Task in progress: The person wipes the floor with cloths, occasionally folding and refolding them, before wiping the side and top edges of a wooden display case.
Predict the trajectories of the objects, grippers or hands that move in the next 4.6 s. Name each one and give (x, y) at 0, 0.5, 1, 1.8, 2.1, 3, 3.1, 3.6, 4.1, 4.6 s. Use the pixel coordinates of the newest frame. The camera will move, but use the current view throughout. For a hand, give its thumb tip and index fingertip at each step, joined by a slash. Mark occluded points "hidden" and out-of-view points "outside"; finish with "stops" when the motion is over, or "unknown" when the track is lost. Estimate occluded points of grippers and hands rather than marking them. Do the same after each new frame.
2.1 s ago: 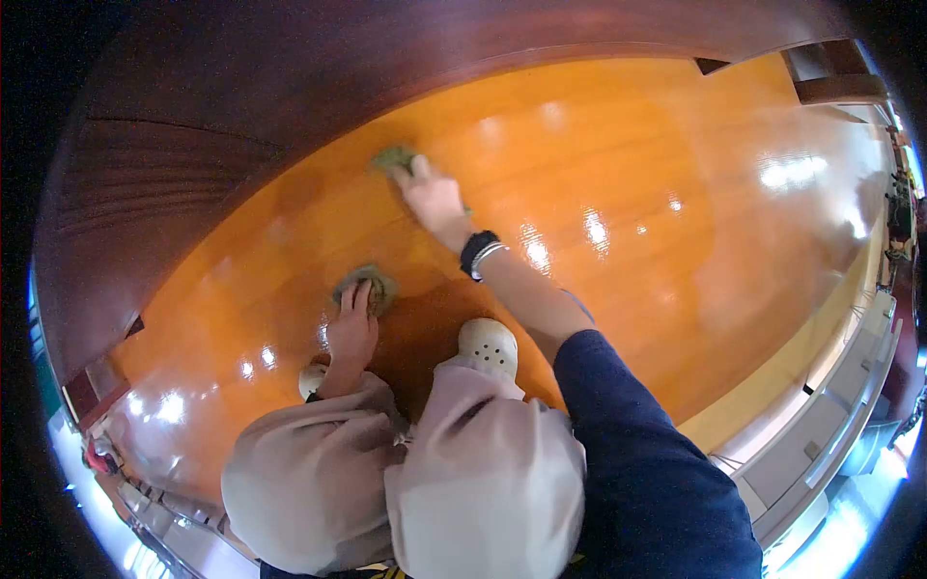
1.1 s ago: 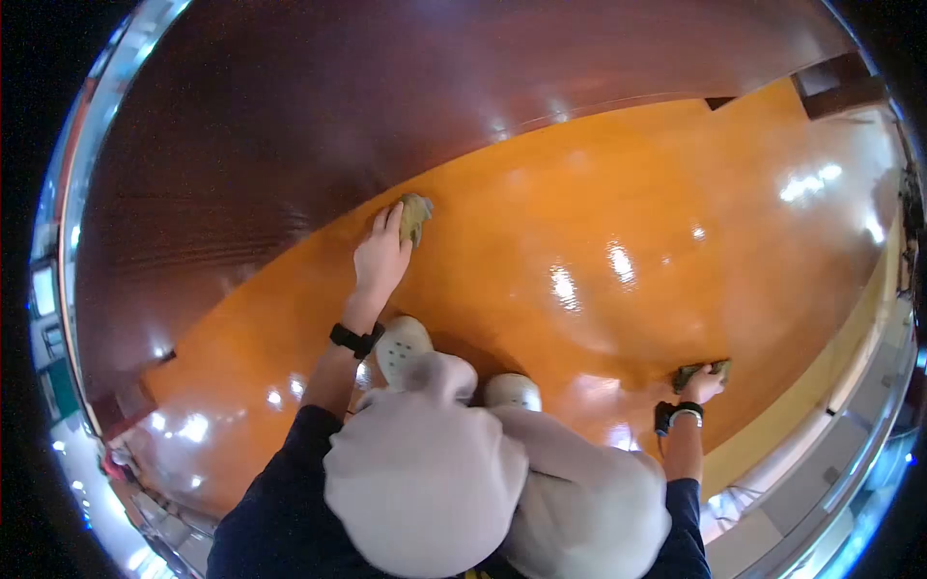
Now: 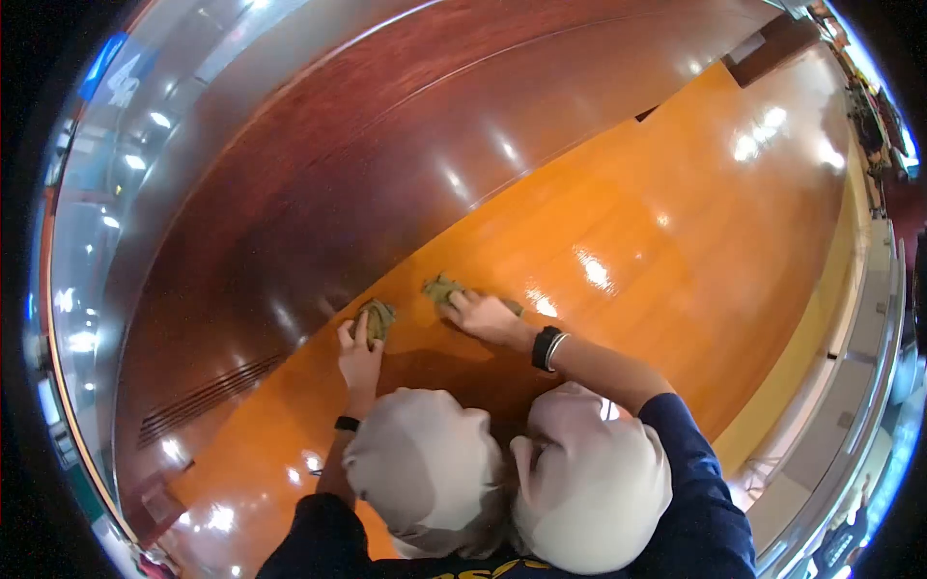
olive green cloth with gray trim: (374, 321) (391, 332) (425, 347) (435, 295) (505, 328) (438, 310) stops
frayed olive green cloth: (452, 294) (576, 176) (617, 153) (667, 248) (524, 200) (686, 194) (698, 210) (601, 210) (626, 198) (718, 378)
left hand: (375, 340)/(364, 313) (387, 354)/(374, 325) (423, 384)/(419, 339) (455, 323)/(448, 293) (513, 361)/(518, 333) (447, 344)/(440, 311) stops
right hand: (465, 315)/(446, 300) (578, 156)/(577, 151) (620, 135)/(624, 125) (668, 235)/(682, 221) (518, 213)/(517, 182) (691, 186)/(691, 164) (706, 204)/(706, 184) (603, 234)/(596, 203) (626, 208)/(621, 184) (723, 373)/(735, 371)

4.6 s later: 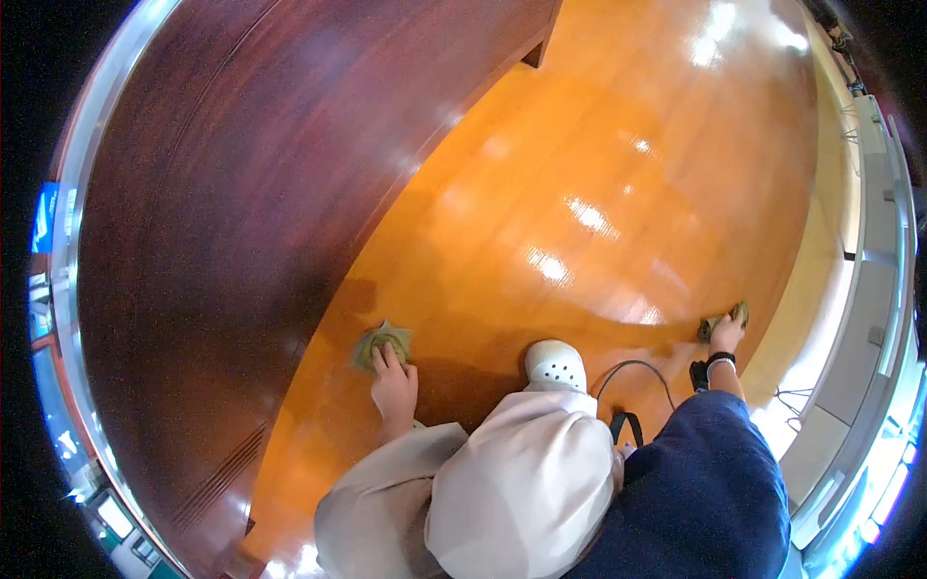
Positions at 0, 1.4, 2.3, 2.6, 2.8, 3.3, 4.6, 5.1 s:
olive green cloth with gray trim: (381, 346) (379, 330) (375, 330) (363, 307) (353, 326) (291, 441) (392, 347) (393, 353)
frayed olive green cloth: (723, 321) (722, 286) (633, 249) (581, 196) (463, 219) (393, 361) (418, 336) (514, 220)
left hand: (402, 367)/(385, 346) (393, 346)/(372, 324) (396, 343)/(373, 321) (385, 323)/(366, 298) (372, 347)/(352, 322) (288, 435)/(273, 442) (408, 377)/(415, 354) (338, 342)/(368, 325)
right hand: (727, 314)/(741, 309) (724, 278)/(739, 262) (619, 260)/(642, 234) (573, 191)/(592, 163) (475, 237)/(462, 201) (434, 376)/(400, 358) (459, 331)/(420, 331) (513, 222)/(513, 186)

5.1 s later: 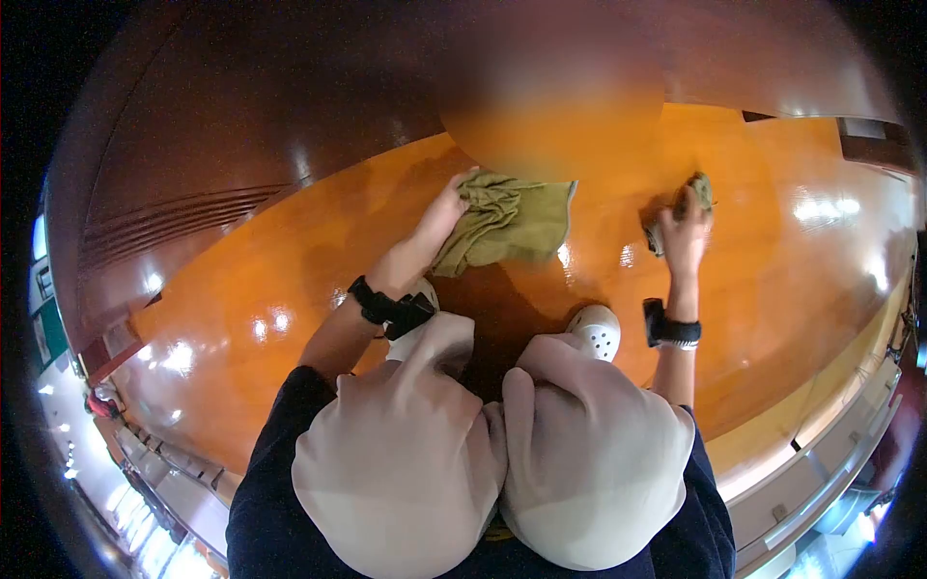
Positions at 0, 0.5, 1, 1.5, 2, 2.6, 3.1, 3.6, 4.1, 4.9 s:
olive green cloth with gray trim: (507, 220) (540, 222) (544, 181) (530, 220) (550, 192) (485, 122) (490, 125) (495, 126) (480, 134) (482, 135)
frayed olive green cloth: (684, 208) (680, 212) (680, 212) (680, 212) (671, 202) (596, 115) (738, 145) (730, 211) (533, 216) (774, 418)
left hand: (467, 168)/(499, 178) (519, 195)/(533, 215) (488, 193)/(487, 185) (485, 201)/(484, 180) (529, 205)/(561, 193) (474, 131)/(475, 118) (479, 137)/(481, 117) (486, 139)/(487, 119) (477, 154)/(492, 120) (472, 156)/(488, 124)
right hand: (668, 207)/(693, 186) (579, 206)/(568, 201) (588, 215)/(602, 188) (599, 221)/(619, 189) (669, 204)/(687, 175) (592, 138)/(584, 114) (742, 137)/(744, 121) (729, 214)/(743, 195) (551, 220)/(545, 210) (725, 578)/(755, 471)

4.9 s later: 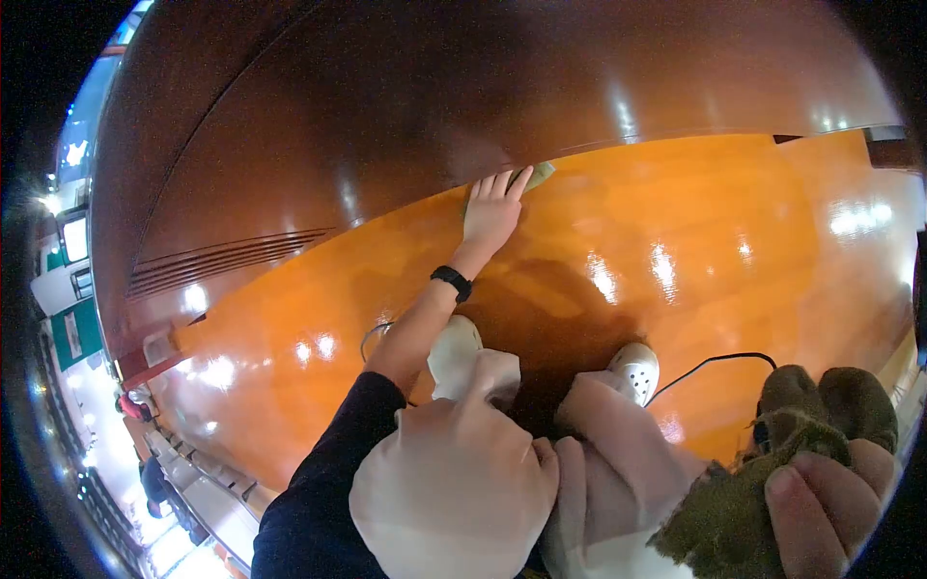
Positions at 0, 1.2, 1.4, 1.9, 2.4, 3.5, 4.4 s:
olive green cloth with gray trim: (521, 178) (525, 178) (527, 179) (518, 186) (508, 193) (103, 92) (130, 103)
frayed olive green cloth: (775, 470) (789, 468) (732, 290) (537, 134) (851, 95) hidden hidden
left hand: (513, 199)/(527, 168) (516, 203)/(527, 171) (516, 205)/(529, 172) (513, 207)/(515, 180) (510, 206)/(505, 183) unknown
right hand: outside/(732, 526) (743, 511)/(762, 508) (764, 325)/(761, 293) (455, 178)/(418, 150) unknown

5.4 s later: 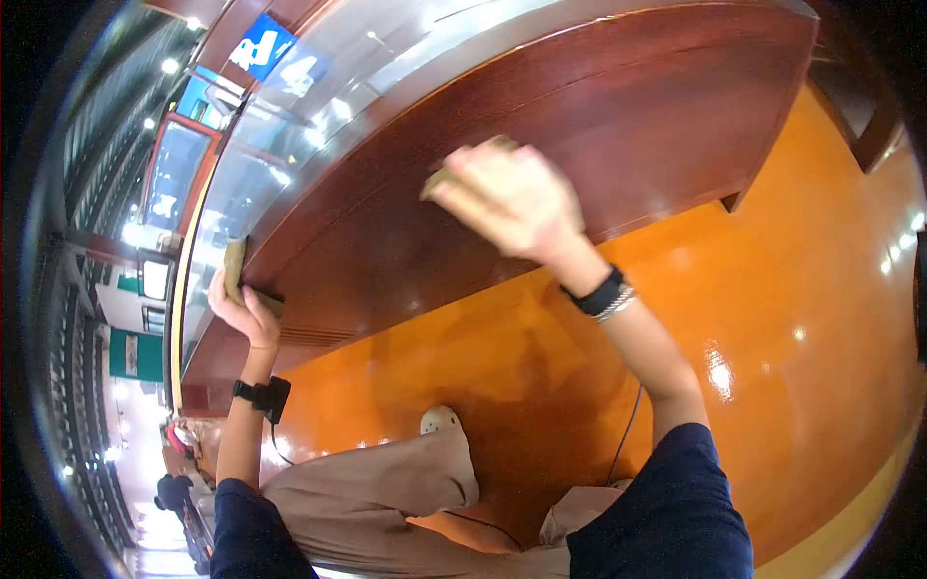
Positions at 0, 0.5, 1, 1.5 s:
olive green cloth with gray trim: (236, 272) (245, 266) (454, 258) (281, 298)
frayed olive green cloth: (471, 166) (672, 144) (639, 138) (543, 119)
left hand: (247, 282)/(221, 266) (268, 278)/(227, 265) (448, 284)/(472, 265) (280, 314)/(278, 307)
right hand: (473, 206)/(447, 190) (706, 121)/(736, 89) (670, 111)/(717, 82) (565, 92)/(571, 42)

